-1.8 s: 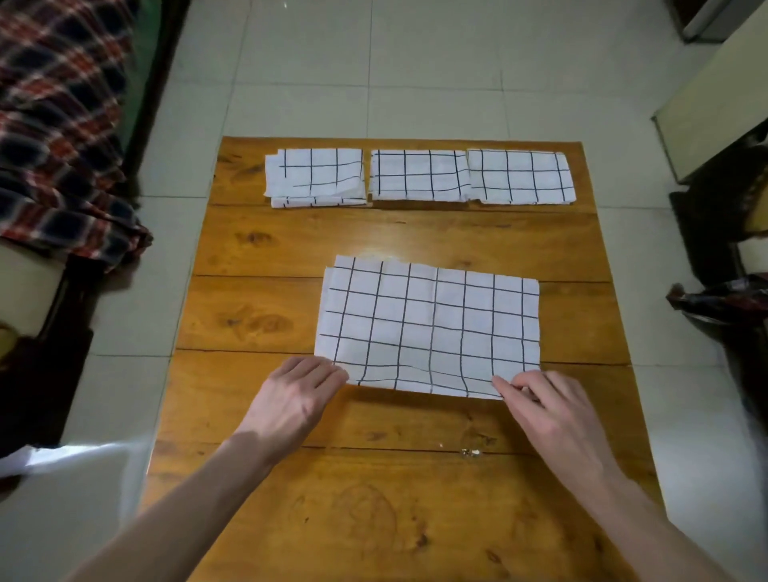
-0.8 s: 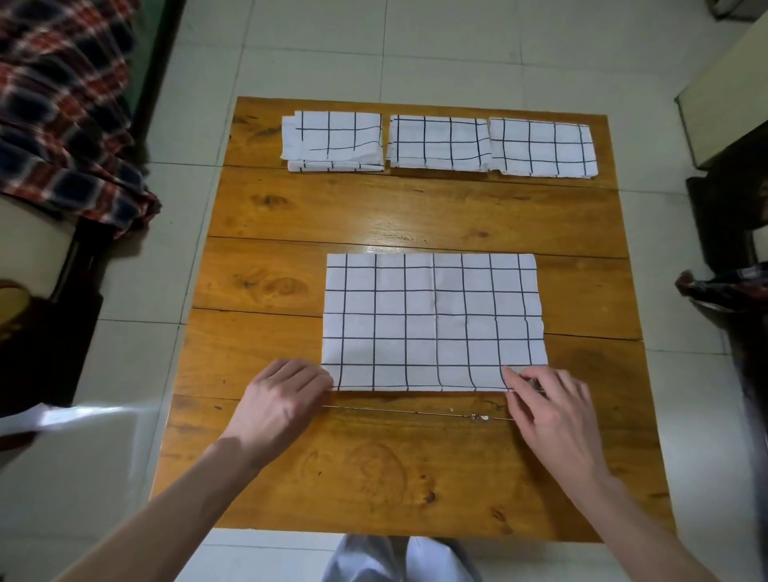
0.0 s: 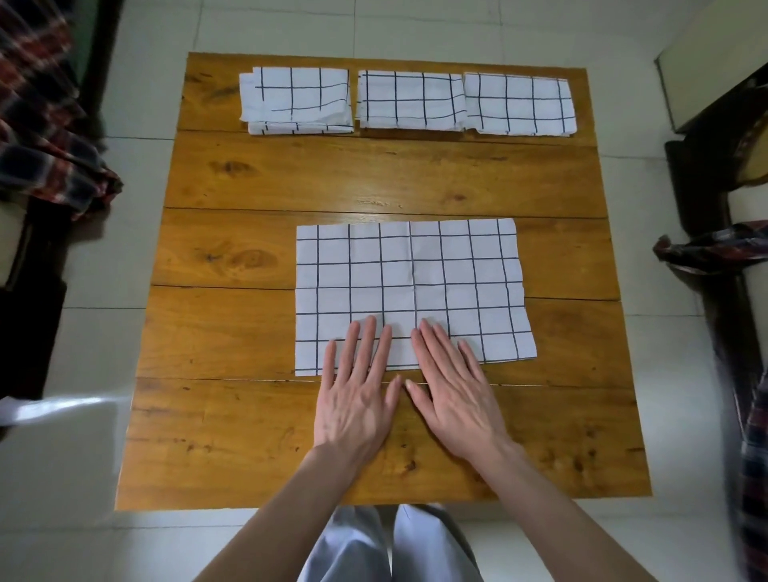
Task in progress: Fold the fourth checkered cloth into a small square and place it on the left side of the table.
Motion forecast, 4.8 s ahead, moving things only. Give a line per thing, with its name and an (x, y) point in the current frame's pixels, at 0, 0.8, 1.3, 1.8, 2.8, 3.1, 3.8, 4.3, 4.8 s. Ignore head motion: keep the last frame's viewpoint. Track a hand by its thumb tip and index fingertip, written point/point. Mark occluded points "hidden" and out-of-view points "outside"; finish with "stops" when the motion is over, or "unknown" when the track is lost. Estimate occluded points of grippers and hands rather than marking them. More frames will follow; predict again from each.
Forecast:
white checkered cloth: (413, 295) (411, 295) (411, 294) (408, 294) (397, 291) (361, 287) (348, 288) (338, 294) (338, 294)
left hand: (396, 374)/(380, 327) (381, 363)/(374, 320) (388, 362)/(377, 316) (378, 363)/(355, 317) (396, 379)/(406, 334) (395, 376)/(398, 327) (313, 365)/(306, 340) (279, 350)/(279, 318) (294, 354)/(294, 338)
right hand: (410, 379)/(421, 330) (484, 356)/(501, 318) (457, 347)/(490, 304) (486, 339)/(534, 308) (461, 315)/(455, 311) (400, 336)/(392, 298) (347, 335)/(340, 302) (309, 349)/(307, 320) (361, 327)/(346, 293)

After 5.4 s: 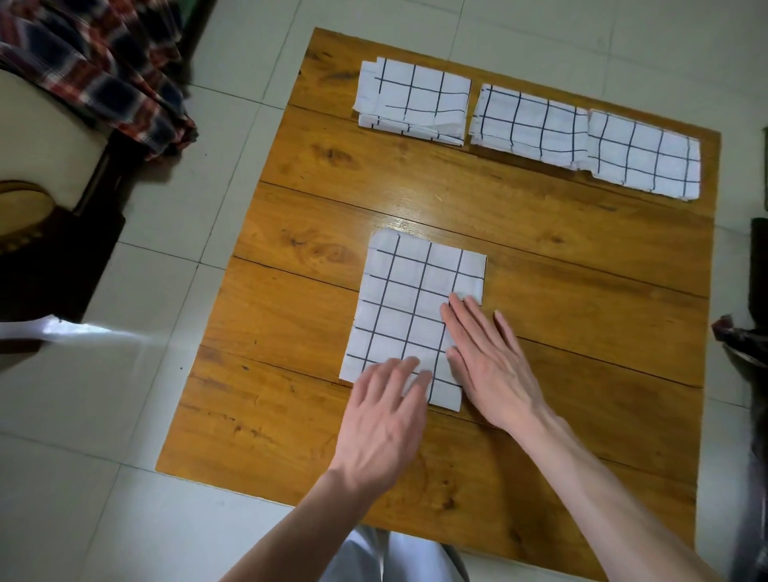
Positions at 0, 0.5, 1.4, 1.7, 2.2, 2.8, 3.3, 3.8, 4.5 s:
white checkered cloth: (414, 317) (405, 305) (436, 286) (436, 286) (434, 286) (435, 284) (434, 285) (435, 286) (440, 289)
left hand: (417, 398)/(423, 369) (437, 427)/(434, 381) (414, 391)/(406, 341) (406, 389)/(400, 341) (399, 389)/(396, 342) (404, 386)/(392, 338) (400, 392)/(390, 339) (399, 386)/(393, 338) (422, 390)/(418, 338)
right hand: (451, 347)/(452, 304) (471, 300)/(456, 267) (428, 390)/(426, 347) (444, 383)/(445, 338) (486, 374)/(506, 335) (424, 382)/(431, 336) (477, 367)/(505, 325) (483, 323)/(530, 310) (483, 321)/(532, 306)

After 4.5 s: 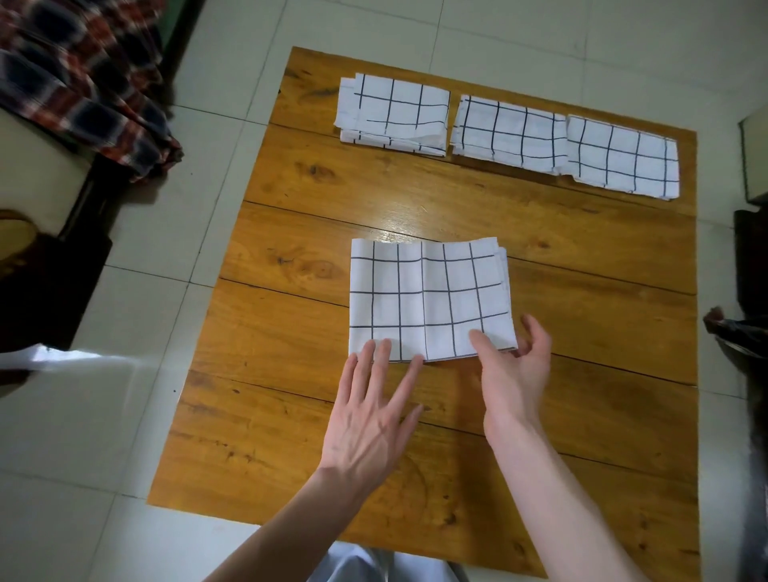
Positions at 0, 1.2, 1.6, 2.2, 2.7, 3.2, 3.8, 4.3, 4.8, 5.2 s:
white checkered cloth: (430, 300) (390, 297) (391, 300) (397, 318) (403, 328) (400, 329) (400, 330) (401, 329) (412, 333) (377, 313)
left hand: (417, 404)/(411, 351) (372, 386)/(365, 340) (369, 390)/(366, 356) (367, 378)/(352, 339) (373, 371)/(355, 324) (374, 413)/(372, 362) (380, 408)/(373, 361) (372, 350)/(330, 317) (362, 343)/(372, 347) (270, 312)/(297, 305)
right hand: (474, 330)/(522, 313) (393, 347)/(400, 320) (405, 325)/(401, 307) (444, 293)/(450, 278) (446, 349)/(467, 309) (380, 413)/(395, 357) (436, 386)/(457, 335) (430, 352)/(470, 313) (426, 344)/(474, 299) (433, 313)/(440, 286)

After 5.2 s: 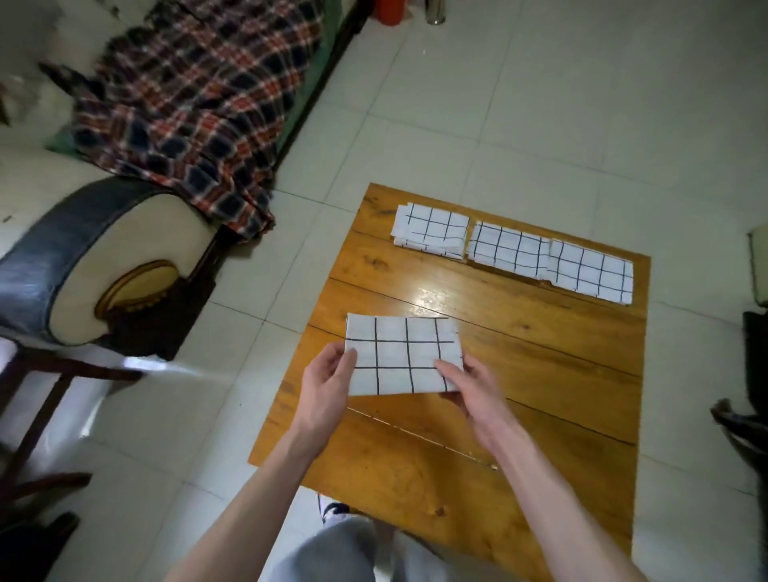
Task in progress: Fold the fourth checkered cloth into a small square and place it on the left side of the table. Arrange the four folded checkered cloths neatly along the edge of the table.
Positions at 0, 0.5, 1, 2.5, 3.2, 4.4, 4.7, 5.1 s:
white checkered cloth: (402, 355) (258, 288) (208, 189) (390, 122) (335, 128) (373, 207) (376, 211) (378, 216)
left hand: (354, 348)/(365, 346) (189, 267)/(201, 279) (150, 158)/(159, 159) (432, 102)/(431, 104) (386, 138)/(386, 145) (402, 221)/(398, 219) (406, 222)/(404, 227) (404, 223)/(409, 238)
right hand: (427, 358)/(440, 346) (273, 286)/(328, 274) (233, 179)/(289, 191) (374, 146)/(382, 148) (310, 130)/(314, 135) (357, 206)/(355, 211) (357, 209)/(350, 218) (355, 212)/(342, 224)

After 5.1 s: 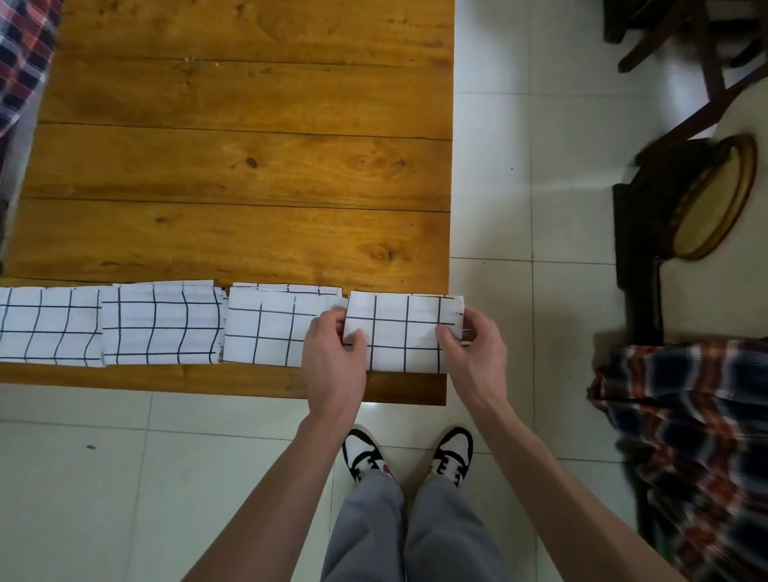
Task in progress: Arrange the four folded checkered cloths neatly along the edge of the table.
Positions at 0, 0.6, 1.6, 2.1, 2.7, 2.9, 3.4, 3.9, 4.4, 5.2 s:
right hand: (443, 326)/(459, 307) (455, 328)/(482, 276) unknown

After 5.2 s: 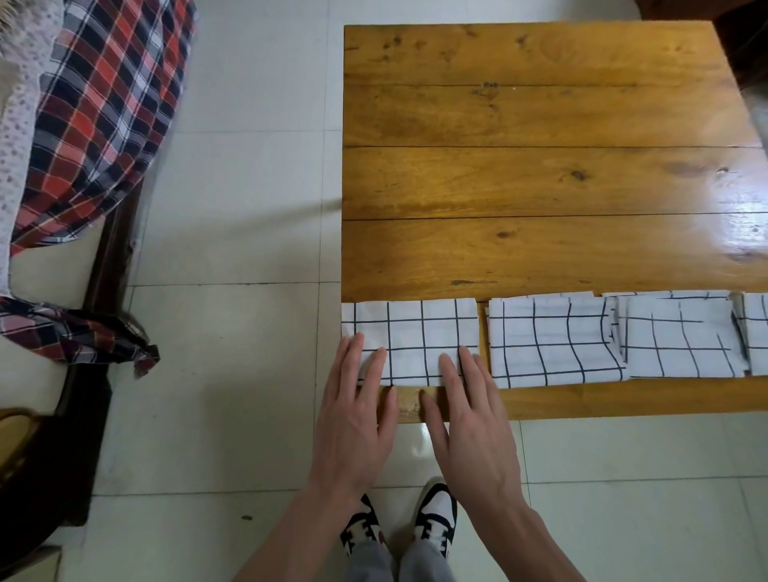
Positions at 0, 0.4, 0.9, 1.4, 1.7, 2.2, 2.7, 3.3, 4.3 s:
white checkered cloth: (556, 340) (556, 340) (556, 340) (542, 337) (532, 337) (538, 336) (521, 337) stops
white checkered cloth with uneven layers: (679, 335) (679, 335) (679, 335) (679, 335) (679, 335) (679, 335) (679, 335) (687, 331) (664, 333)
left hand: (387, 388)/(378, 352) (396, 389)/(383, 348) (543, 388)/(526, 349) (545, 392)/(517, 354) (538, 392)/(513, 352) (555, 387)/(532, 347) (664, 370)/(639, 326) (703, 372)/(660, 338) (682, 377)/(641, 343)
right hand: (431, 395)/(450, 361) (437, 397)/(454, 351) (586, 377)/(588, 336) (593, 398)/(582, 360) (582, 394)/(575, 360) (595, 388)/(591, 350) (724, 368)/(725, 328) (747, 363)/(728, 326) (699, 377)/(684, 336)

